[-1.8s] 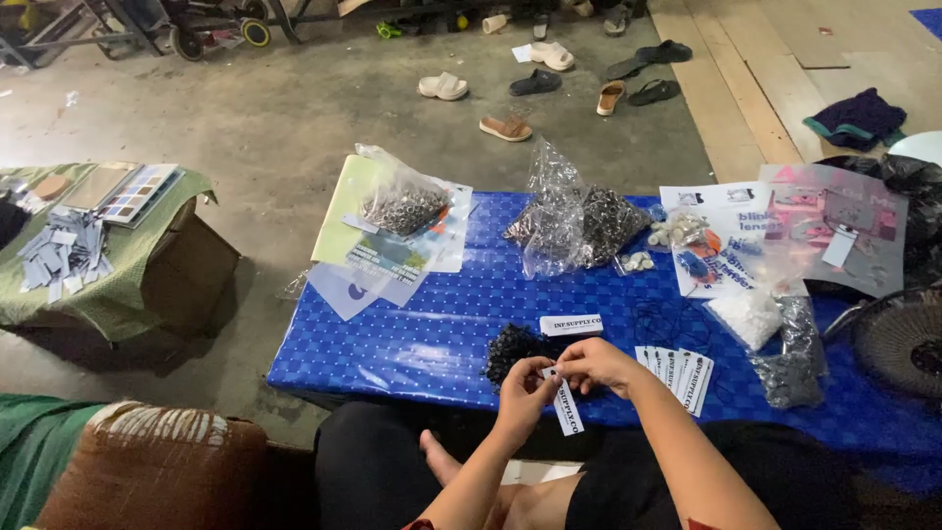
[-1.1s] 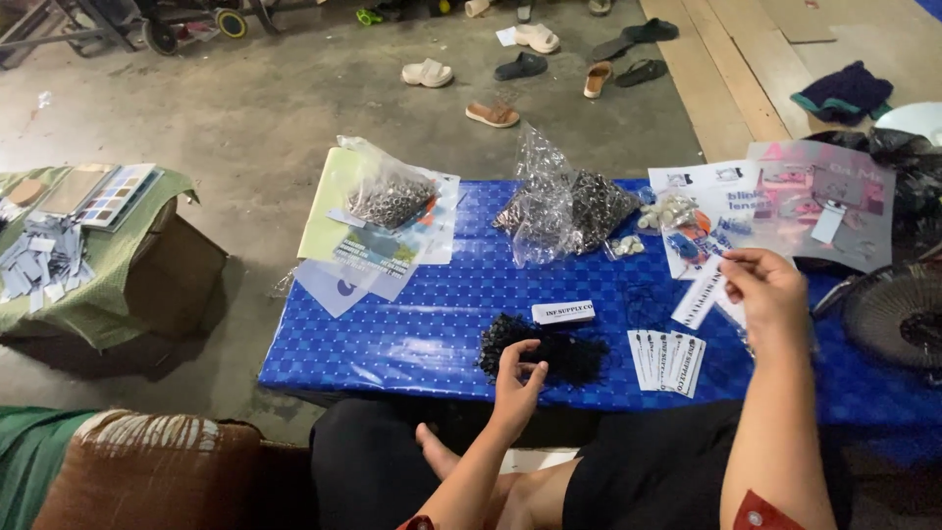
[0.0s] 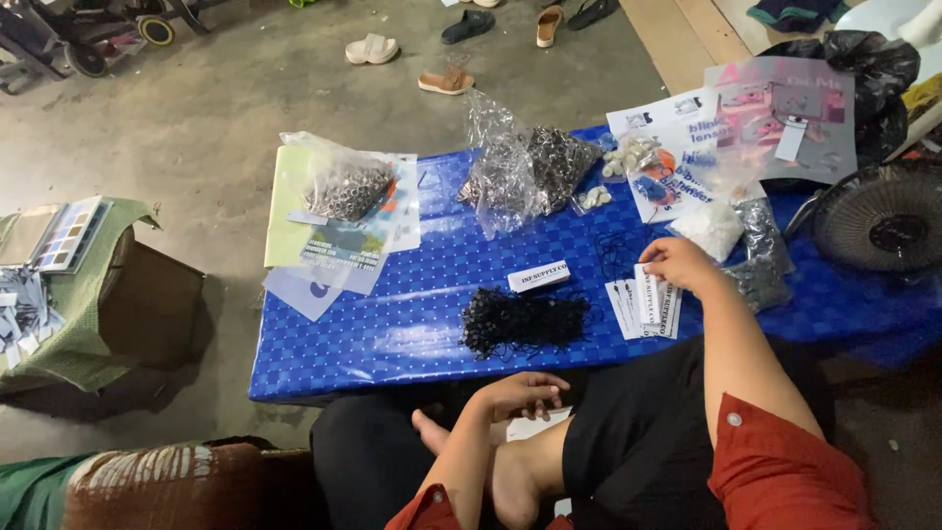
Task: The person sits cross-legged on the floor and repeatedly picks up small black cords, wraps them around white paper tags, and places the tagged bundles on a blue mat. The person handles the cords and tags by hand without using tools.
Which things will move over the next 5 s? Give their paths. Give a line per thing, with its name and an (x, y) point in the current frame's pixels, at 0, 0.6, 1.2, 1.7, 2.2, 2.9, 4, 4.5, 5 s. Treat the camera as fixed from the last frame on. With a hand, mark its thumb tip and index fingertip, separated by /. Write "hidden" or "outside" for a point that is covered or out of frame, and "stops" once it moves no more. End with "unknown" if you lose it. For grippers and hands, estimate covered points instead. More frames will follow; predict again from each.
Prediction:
white paper tag with black cord: (648, 294) (637, 313) (637, 311) hidden hidden hidden hidden hidden hidden
white paper tag: (537, 274) (537, 274) (537, 274) (537, 274) (537, 276) (527, 273) (497, 357) (497, 359) (485, 353)
left hand: (558, 392)/(567, 388) (556, 391)/(564, 381) (557, 392)/(565, 380) (556, 392)/(564, 380) (556, 392)/(565, 383) (492, 324)/(490, 308) (504, 326)/(508, 322) (497, 320)/(502, 318) (482, 313)/(486, 310)
right hand: (645, 271)/(639, 260) (621, 288)/(618, 282) (625, 285)/(619, 279) (574, 278)/(571, 280) (561, 277)/(556, 263) (548, 277)/(540, 260) (545, 288)/(540, 289) (529, 325)/(527, 324) (580, 307)/(577, 312)

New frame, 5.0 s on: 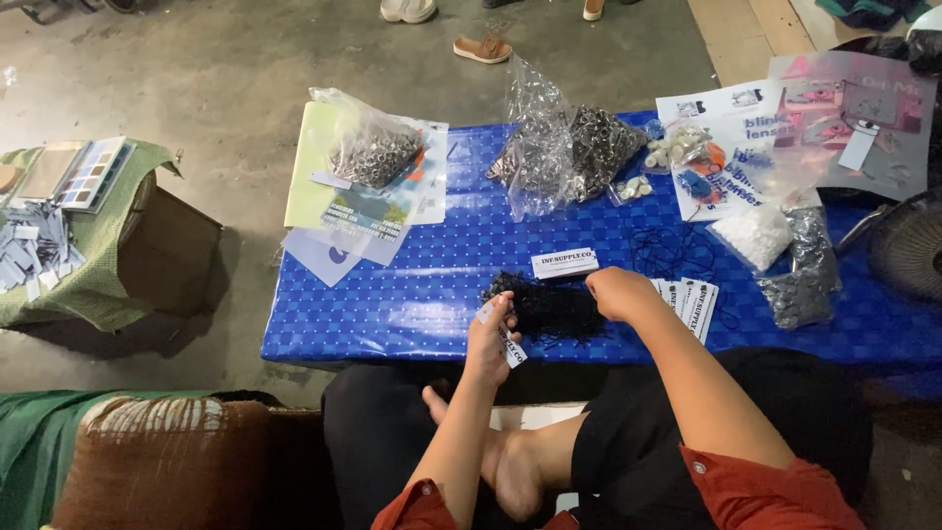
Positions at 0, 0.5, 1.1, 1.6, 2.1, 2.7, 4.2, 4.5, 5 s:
white paper tag: (505, 337) (512, 330) (517, 319) (518, 325) (521, 320) (518, 314) (544, 337) (550, 341) (688, 215)
thin black cord: (578, 290) (531, 305) (526, 299) (525, 305) (527, 308) (543, 288) (551, 309) (547, 307) (722, 185)
left hand: (506, 297)/(510, 294) (521, 301)/(527, 299) (524, 306)/(515, 305) (530, 306)/(522, 312) (537, 317)/(522, 317) (528, 304)/(531, 306) (544, 312)/(542, 299) (552, 319)/(546, 299) (548, 317)/(529, 287)
right hand: (609, 301)/(605, 305) (539, 305)/(535, 302) (528, 292)/(522, 294) (532, 304)/(536, 310) (534, 309)/(528, 306) (552, 277)/(551, 274) (552, 307)/(551, 317) (545, 308)/(543, 308) (721, 187)/(723, 178)

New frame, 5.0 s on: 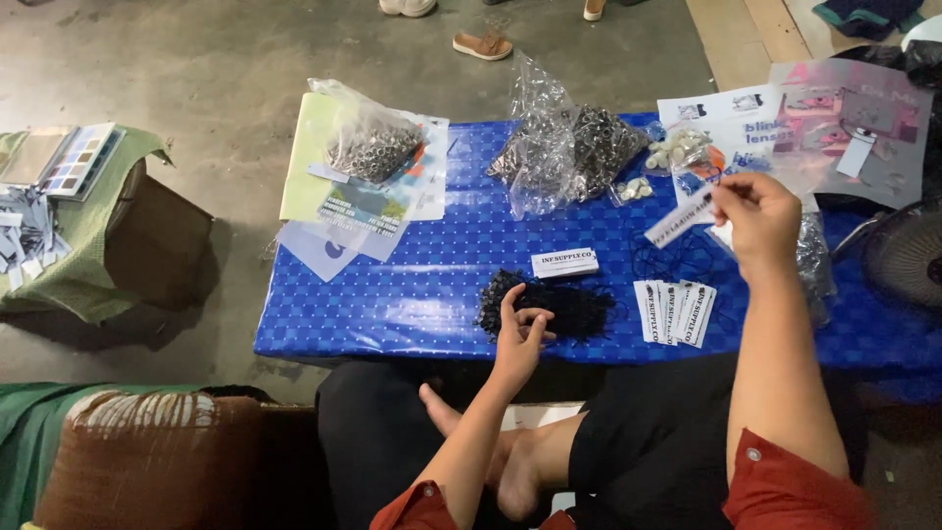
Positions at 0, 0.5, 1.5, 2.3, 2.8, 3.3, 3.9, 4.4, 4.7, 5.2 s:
white paper tag: (681, 218) (674, 303) hidden hidden hidden hidden hidden hidden hidden hidden
white paper tag: (564, 262) (564, 262) (564, 262) (543, 252) (459, 315) (486, 317) (489, 312) (479, 309) (457, 308) (483, 304)
thin black cord: (715, 188) (675, 268) hidden hidden hidden hidden hidden hidden hidden hidden
thin black cord: hidden hidden hidden hidden hidden hidden hidden hidden (552, 267) (579, 249)
left hand: (542, 318)/(524, 287) (535, 321)/(516, 287) (532, 321)/(517, 287) (523, 314)/(512, 288) (441, 302)/(449, 291) (486, 297)/(499, 287) (514, 305)/(514, 295) (500, 297)/(500, 297) (479, 286)/(484, 287) (500, 302)/(499, 293)
right hand: (715, 190)/(716, 182) (673, 275)/(668, 273) (623, 245)/(621, 241) (572, 262)/(565, 244) (539, 296)/(533, 293) (531, 311)/(531, 303) (527, 290)/(519, 288) (540, 292)/(531, 292) (572, 260)/(565, 261) (578, 230)/(574, 236)

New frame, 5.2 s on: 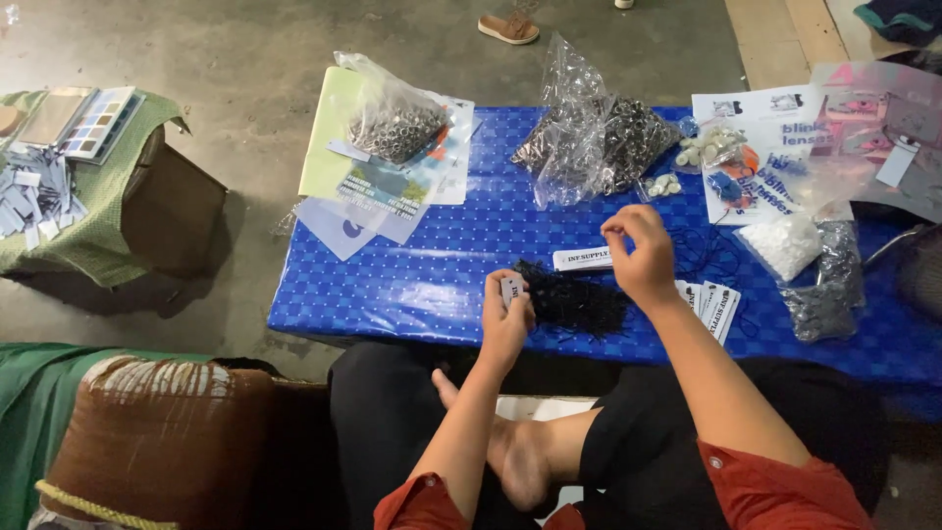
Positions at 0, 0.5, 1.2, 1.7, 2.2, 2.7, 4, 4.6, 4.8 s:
white paper tag: (512, 294) (528, 293) (533, 294) (535, 296) (530, 294) (525, 294) (526, 295) (547, 302) (561, 295)
thin black cord: (606, 244) (545, 277) (543, 278) (547, 280) (556, 277) (569, 262) (566, 263) (546, 288) (561, 278)
left hand: (522, 293)/(521, 284) (531, 297)/(530, 284) (540, 299)/(540, 287) (539, 299)/(545, 291) (538, 289)/(548, 298) (533, 287)/(540, 296) (520, 280)/(541, 293) (550, 294)/(555, 312) (550, 296)/(561, 302)
right hand: (608, 225)/(603, 231) (549, 276)/(544, 278) (549, 279)/(546, 288) (548, 287)/(547, 275) (566, 272)/(571, 261) (593, 251)/(598, 240) (588, 248)/(587, 248) (549, 288)/(544, 285) (559, 280)/(558, 275)

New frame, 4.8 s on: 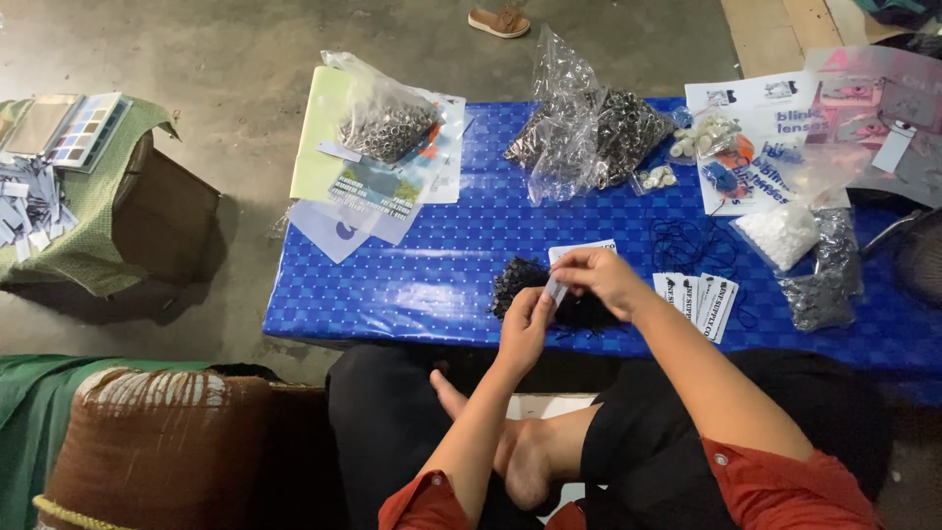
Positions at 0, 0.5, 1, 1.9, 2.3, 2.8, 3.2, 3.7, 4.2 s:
white paper tag: (555, 291) (756, 207) (712, 304) (704, 306) hidden hidden hidden hidden hidden
white paper tag: (583, 250) (583, 250) (583, 250) (583, 250) (583, 250) (583, 250) (571, 253) (505, 283) (498, 301)
thin black cord: (555, 274) (798, 184) (707, 265) (697, 266) hidden hidden hidden hidden hidden
left hand: (545, 292)/(556, 298) (541, 294)/(556, 295) (541, 297)/(557, 296) (540, 296)/(555, 298) (543, 310)/(550, 309) (545, 321)/(547, 297) (538, 309)/(539, 291) (495, 286)/(490, 278) (499, 289)/(485, 274)
right hand: (554, 275)/(552, 271) (798, 179)/(803, 173) (706, 270)/(702, 271) (697, 272)/(691, 274) (620, 248)/(614, 239) (589, 260)/(585, 246) (587, 258)/(585, 243) (531, 290)/(528, 274) (540, 300)/(542, 300)

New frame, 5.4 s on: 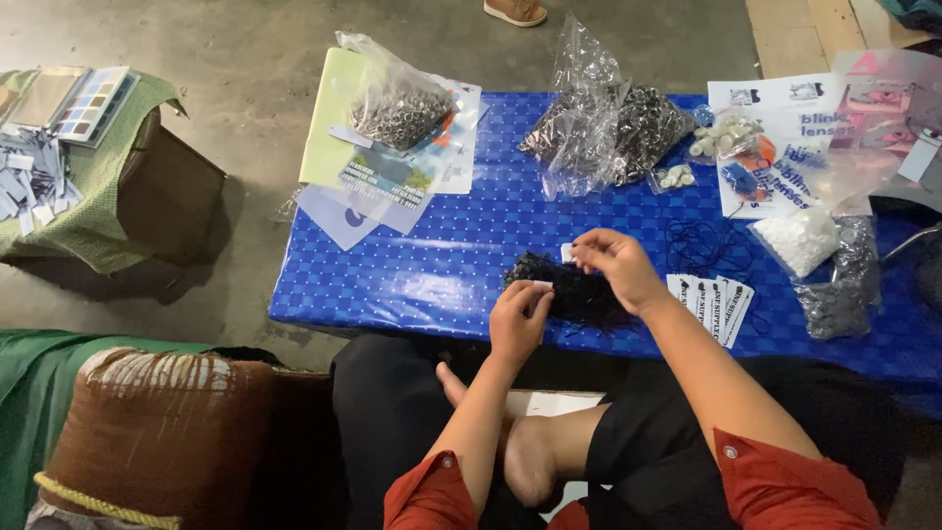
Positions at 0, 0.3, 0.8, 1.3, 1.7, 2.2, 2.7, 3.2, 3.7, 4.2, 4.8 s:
thin black cord: (575, 261) (604, 240) (606, 253) (553, 289) (549, 283) (557, 285) (554, 285) (554, 282) (569, 265) (581, 259) (585, 254)
right hand: (575, 251)/(574, 245) (616, 220)/(616, 218) (620, 264)/(614, 256) (559, 301)/(550, 288) (559, 284)/(560, 282) (561, 283)/(560, 282) (559, 287)/(556, 286) (559, 280)/(556, 276) (580, 256)/(578, 253) (609, 229)/(610, 227) (648, 205)/(651, 207)

